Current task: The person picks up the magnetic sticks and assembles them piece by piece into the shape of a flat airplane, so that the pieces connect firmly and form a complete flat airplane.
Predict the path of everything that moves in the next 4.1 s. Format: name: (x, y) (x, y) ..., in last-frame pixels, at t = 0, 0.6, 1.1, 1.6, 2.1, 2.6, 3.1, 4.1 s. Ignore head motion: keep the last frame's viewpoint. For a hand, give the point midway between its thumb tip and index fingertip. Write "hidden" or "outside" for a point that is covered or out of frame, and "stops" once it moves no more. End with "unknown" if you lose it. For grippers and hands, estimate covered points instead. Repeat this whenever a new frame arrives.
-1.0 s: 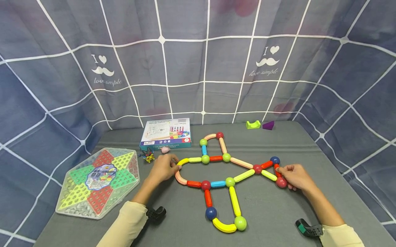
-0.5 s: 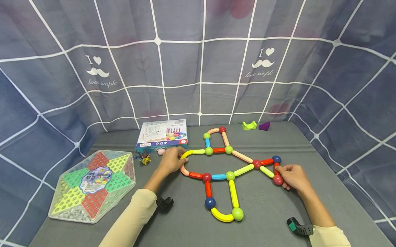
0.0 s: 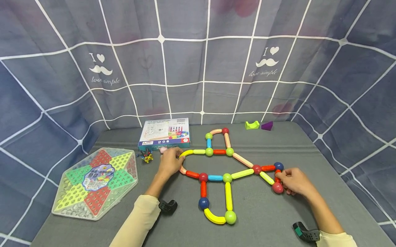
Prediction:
left hand: (182, 156) (181, 156) (215, 172) (218, 181) (219, 179) (229, 180) (225, 162) (198, 158)
right hand: (280, 180) (277, 169) (247, 172) (248, 173) (249, 173) (246, 176) (247, 176) (254, 174)

